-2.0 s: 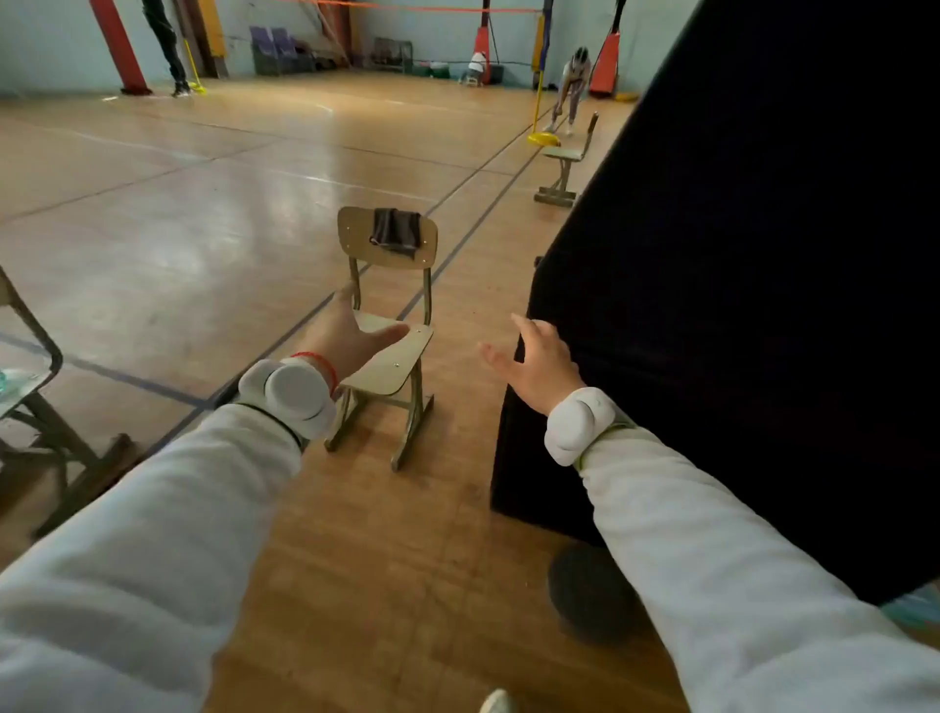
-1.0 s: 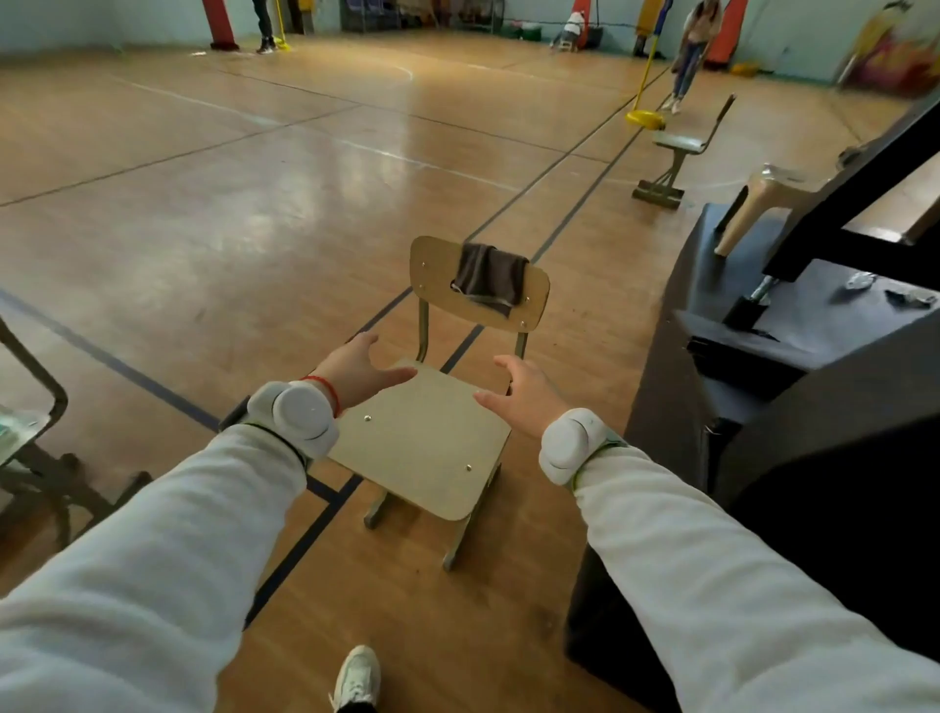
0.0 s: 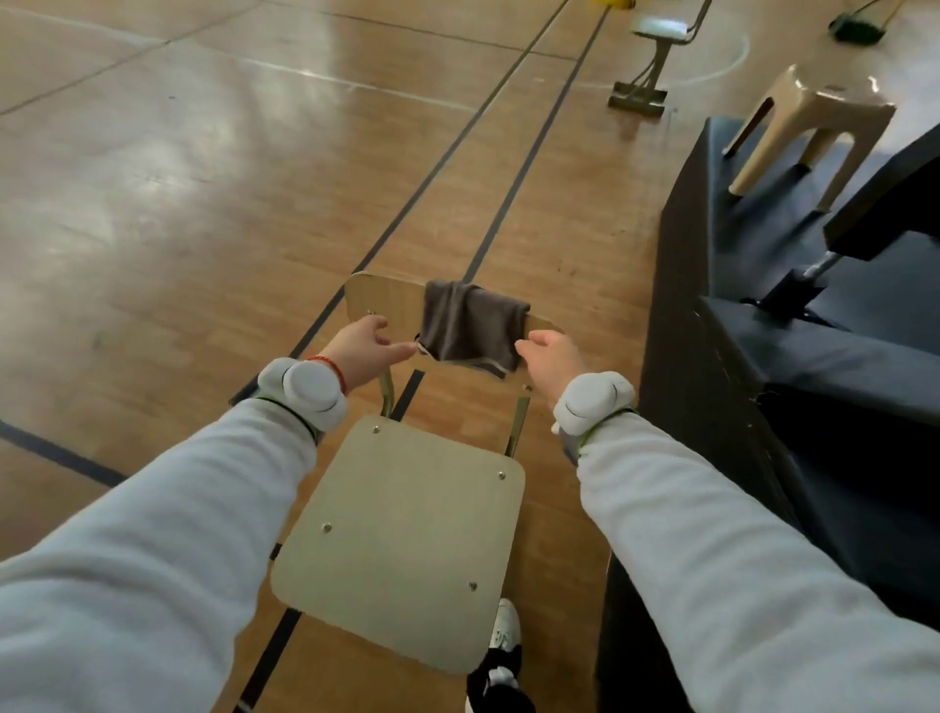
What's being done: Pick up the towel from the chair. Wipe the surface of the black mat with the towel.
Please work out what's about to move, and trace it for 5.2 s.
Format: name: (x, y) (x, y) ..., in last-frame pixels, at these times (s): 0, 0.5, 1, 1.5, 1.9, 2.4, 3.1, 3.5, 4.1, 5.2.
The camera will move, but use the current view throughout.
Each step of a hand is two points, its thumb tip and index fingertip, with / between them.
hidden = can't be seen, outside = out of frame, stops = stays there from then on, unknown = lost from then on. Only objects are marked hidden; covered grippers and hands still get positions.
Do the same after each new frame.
gray towel with light trim: (473, 326) (469, 321) (466, 320) (459, 338) (469, 461) outside hidden hidden hidden hidden
left hand: (418, 342)/(387, 316) (433, 297)/(426, 295) (434, 274)/(449, 279) (429, 299)/(438, 310) (398, 441)/(431, 373) (605, 694)/(640, 672) unknown
right hand: (521, 344)/(530, 338) (501, 313)/(501, 331) (504, 321)/(503, 324) (499, 311)/(503, 302) (525, 448)/(588, 410) outside unknown

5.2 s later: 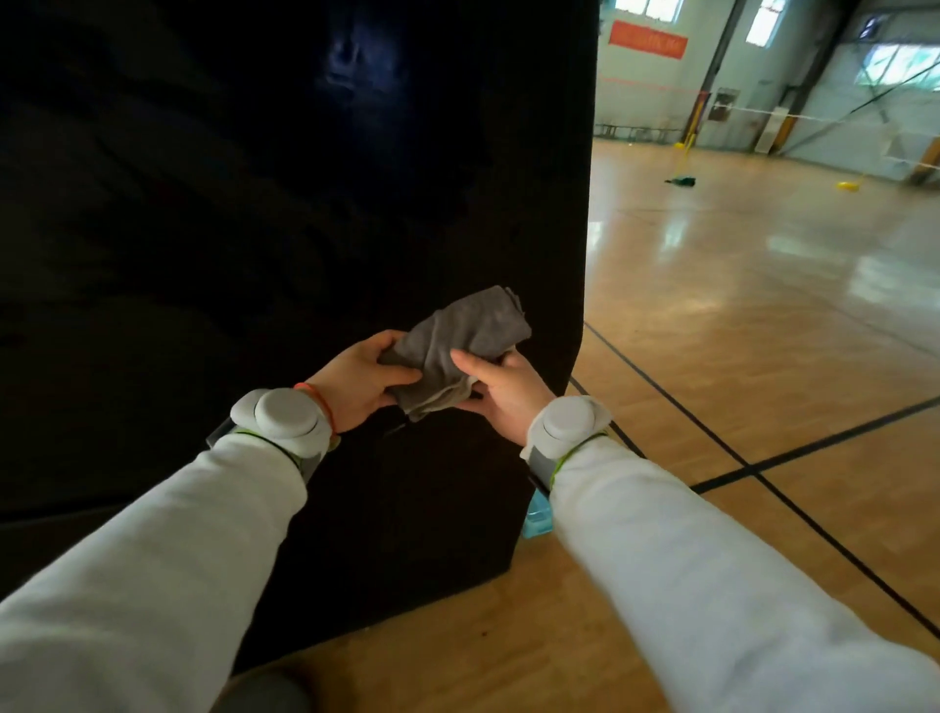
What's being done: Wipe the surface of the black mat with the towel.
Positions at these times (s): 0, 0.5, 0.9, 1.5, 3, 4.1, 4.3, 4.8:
gray towel with light trim: (452, 344) (519, 387) (562, 384) (591, 366) (547, 373) (539, 348) (535, 364) (534, 393)
left hand: (423, 375)/(429, 341) (421, 341)/(408, 273) (433, 343)/(446, 277) (504, 365)/(520, 315) (491, 362)/(517, 307) (484, 361)/(511, 307) (485, 360)/(514, 307) (475, 385)/(495, 331)
right hand: (451, 355)/(454, 333) (533, 353)/(548, 368) (569, 369)/(593, 363) (594, 367)/(608, 358) (560, 379)/(553, 361) (546, 361)/(551, 336) (540, 372)/(543, 353) (539, 403)/(541, 380)

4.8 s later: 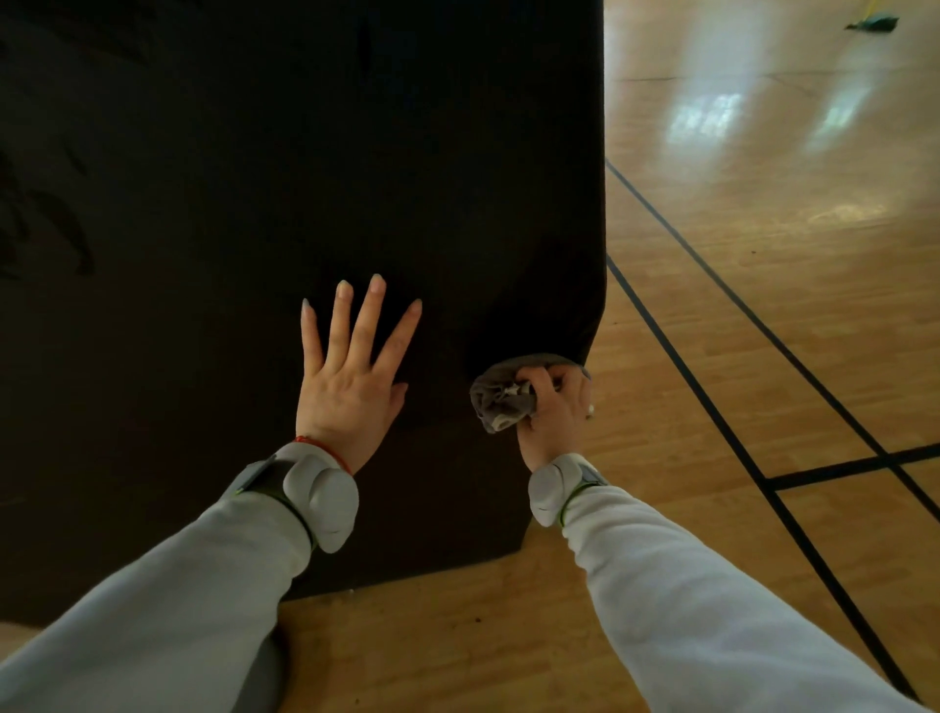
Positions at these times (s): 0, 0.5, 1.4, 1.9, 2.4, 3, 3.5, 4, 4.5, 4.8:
gray towel with light trim: (508, 393) (522, 332) (501, 412) (529, 367) (566, 187) (511, 167) (536, 67) (510, 294) (485, 154) (493, 285)
left hand: (391, 382)/(411, 294) (390, 398)/(408, 309) (389, 397)/(407, 313) (374, 367)/(391, 278) (370, 215)/(358, 54) (383, 224)/(332, 39) (378, 222)/(329, 37) (381, 226)/(328, 37) (377, 226)/(337, 44) (359, 247)/(339, 79)
right hand: (519, 407)/(521, 373) (535, 356)/(543, 317) (515, 419)/(513, 393) (543, 378)/(552, 348) (594, 218)/(607, 153) (551, 206)/(533, 130) (571, 127)/(567, 42) (544, 298)/(526, 262) (524, 197)/(508, 123) (528, 294)/(510, 249)

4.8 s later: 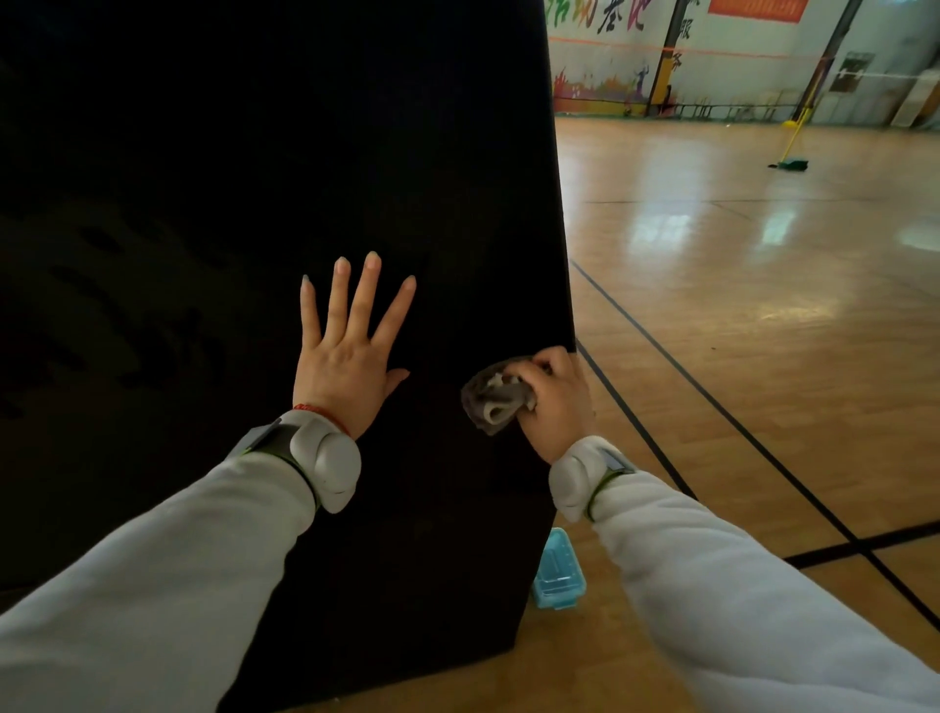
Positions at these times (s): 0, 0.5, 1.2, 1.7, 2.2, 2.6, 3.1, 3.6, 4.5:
gray towel with light trim: (496, 395) (493, 347) (491, 383) (491, 445) (483, 398) (485, 454) (480, 440) (494, 425) (499, 429)
left hand: (400, 368)/(405, 274) (399, 367)/(405, 280) (387, 408)/(394, 322) (383, 450)/(389, 365) (379, 445)/(386, 363) (385, 462)/(396, 383) (384, 453)/(391, 383) (379, 473)/(381, 402) (370, 495)/(388, 426)
right hand: (522, 402)/(508, 370) (505, 368)/(506, 331) (501, 399)/(503, 362) (505, 457)/(500, 420) (495, 406)/(500, 374) (502, 464)/(496, 430) (493, 454)/(492, 420) (506, 435)/(512, 410) (508, 444)/(511, 416)

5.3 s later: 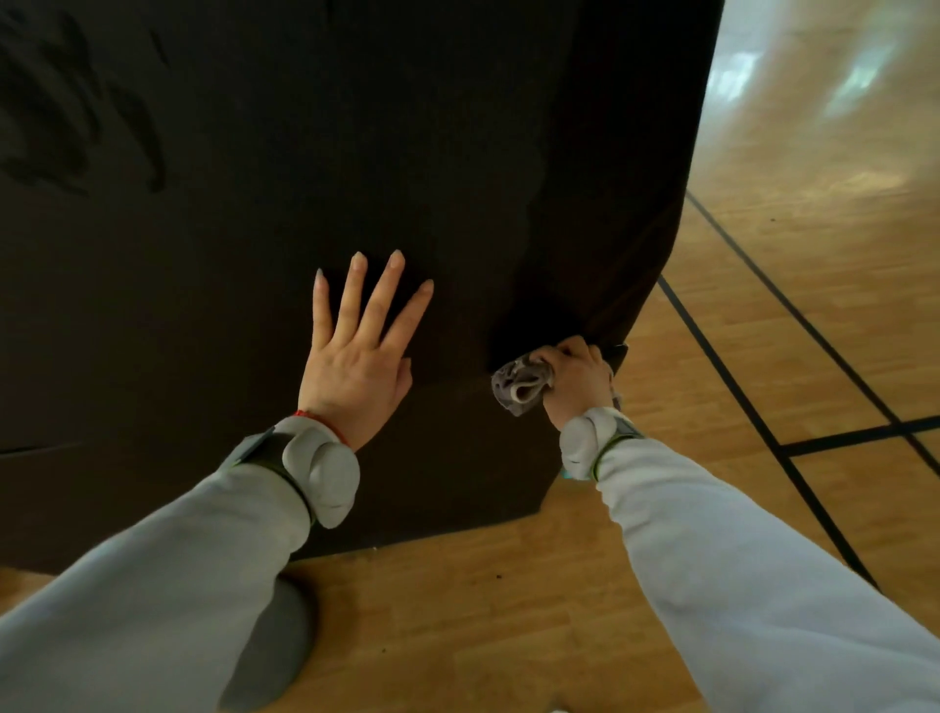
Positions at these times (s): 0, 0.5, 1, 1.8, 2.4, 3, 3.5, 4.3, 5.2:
gray towel with light trim: (521, 384) (562, 246) (635, 11) outside outside outside outside outside (493, 220)
left hand: (398, 359)/(424, 275) (396, 231)/(415, 77) outside outside outside outside (327, 25)/outside (328, 116)/outside (346, 194)/(318, 10)
right hand: (551, 371)/(536, 349) (589, 254)/(590, 213) (671, 35)/outside outside outside outside outside (570, 4)/outside (514, 244)/(509, 196)

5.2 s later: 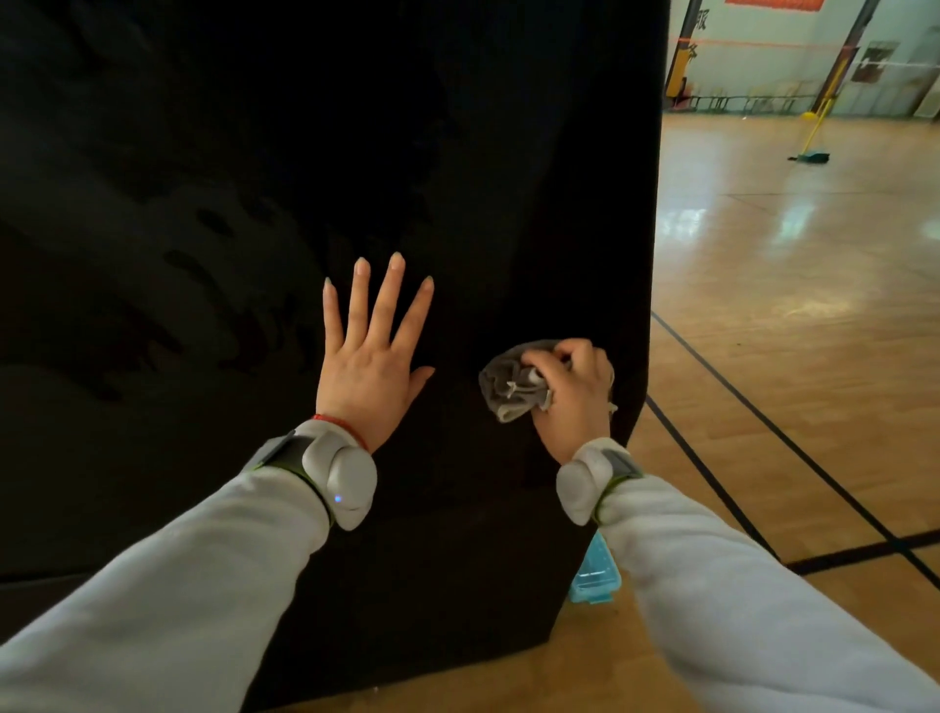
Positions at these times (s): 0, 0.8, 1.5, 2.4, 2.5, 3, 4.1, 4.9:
gray towel with light trim: (517, 381) (511, 439) (509, 472) (514, 439) (507, 448) (503, 480) (593, 297) outside
left hand: (419, 368)/(422, 278) (415, 384)/(427, 301) (411, 421)/(427, 344) (413, 432)/(428, 362) (412, 431)/(428, 362) (413, 431)/(430, 363) (454, 252)/(464, 112) outside
right hand: (532, 396)/(529, 365) (530, 447)/(525, 419) (532, 477)/(526, 454) (531, 446)/(530, 421) (522, 455)/(522, 428) (515, 497)/(514, 469) (612, 314)/(616, 267) outside

